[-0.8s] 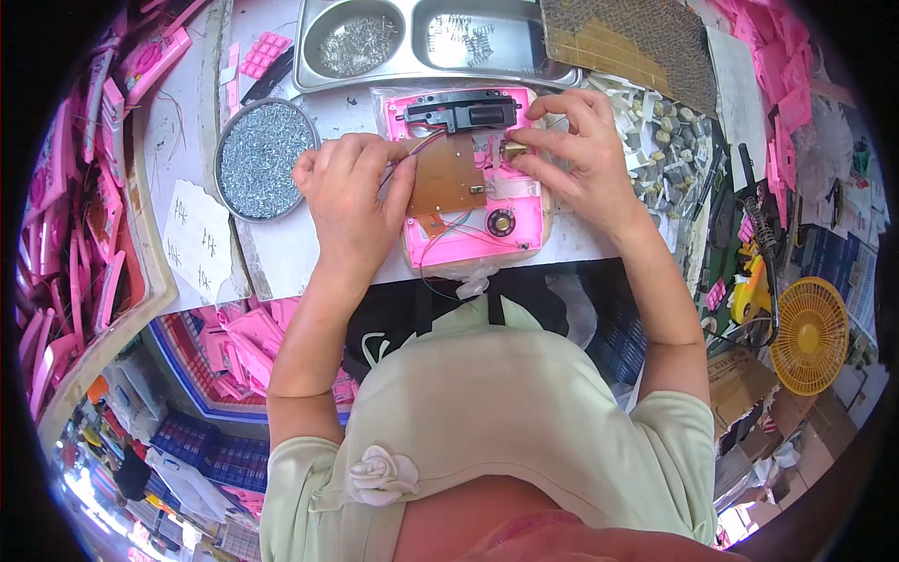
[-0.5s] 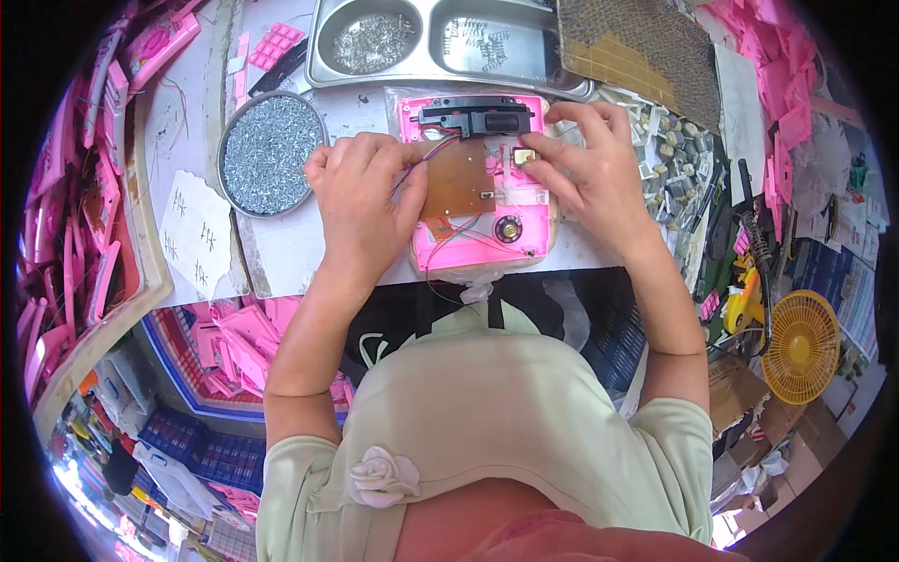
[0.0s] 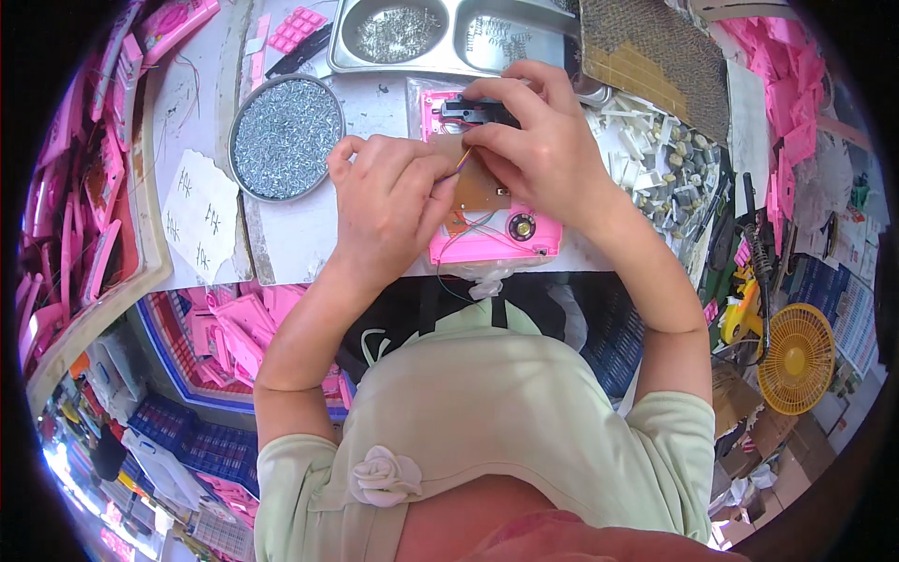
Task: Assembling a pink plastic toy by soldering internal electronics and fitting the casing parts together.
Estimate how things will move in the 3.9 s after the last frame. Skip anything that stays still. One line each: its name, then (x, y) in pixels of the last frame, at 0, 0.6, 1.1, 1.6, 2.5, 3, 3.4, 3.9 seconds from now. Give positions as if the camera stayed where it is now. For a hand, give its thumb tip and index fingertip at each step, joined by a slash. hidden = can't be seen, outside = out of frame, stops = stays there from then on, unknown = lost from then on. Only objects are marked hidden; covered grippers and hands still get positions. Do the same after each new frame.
small metal motor: hidden hidden hidden (528, 163) (545, 162) (538, 155) stops
thin colored wires: (461, 162) (442, 146) (492, 136) (521, 155) (538, 153) (534, 145) (532, 139) (527, 148)
left hand: (443, 179)/(446, 167) (422, 188)/(445, 167) (432, 163)/(432, 137) (510, 154)/(517, 150) (529, 160)/(528, 155) (521, 149)/(524, 140) (519, 151)/(520, 143) (515, 154)/(516, 149)
right hand: (489, 150)/(484, 136) (473, 143)/(466, 127) (524, 150)/(529, 139) (542, 166)/(550, 158) (553, 169)/(564, 157) (550, 155)/(554, 147) (539, 150)/(541, 138) (541, 157)/(549, 129)

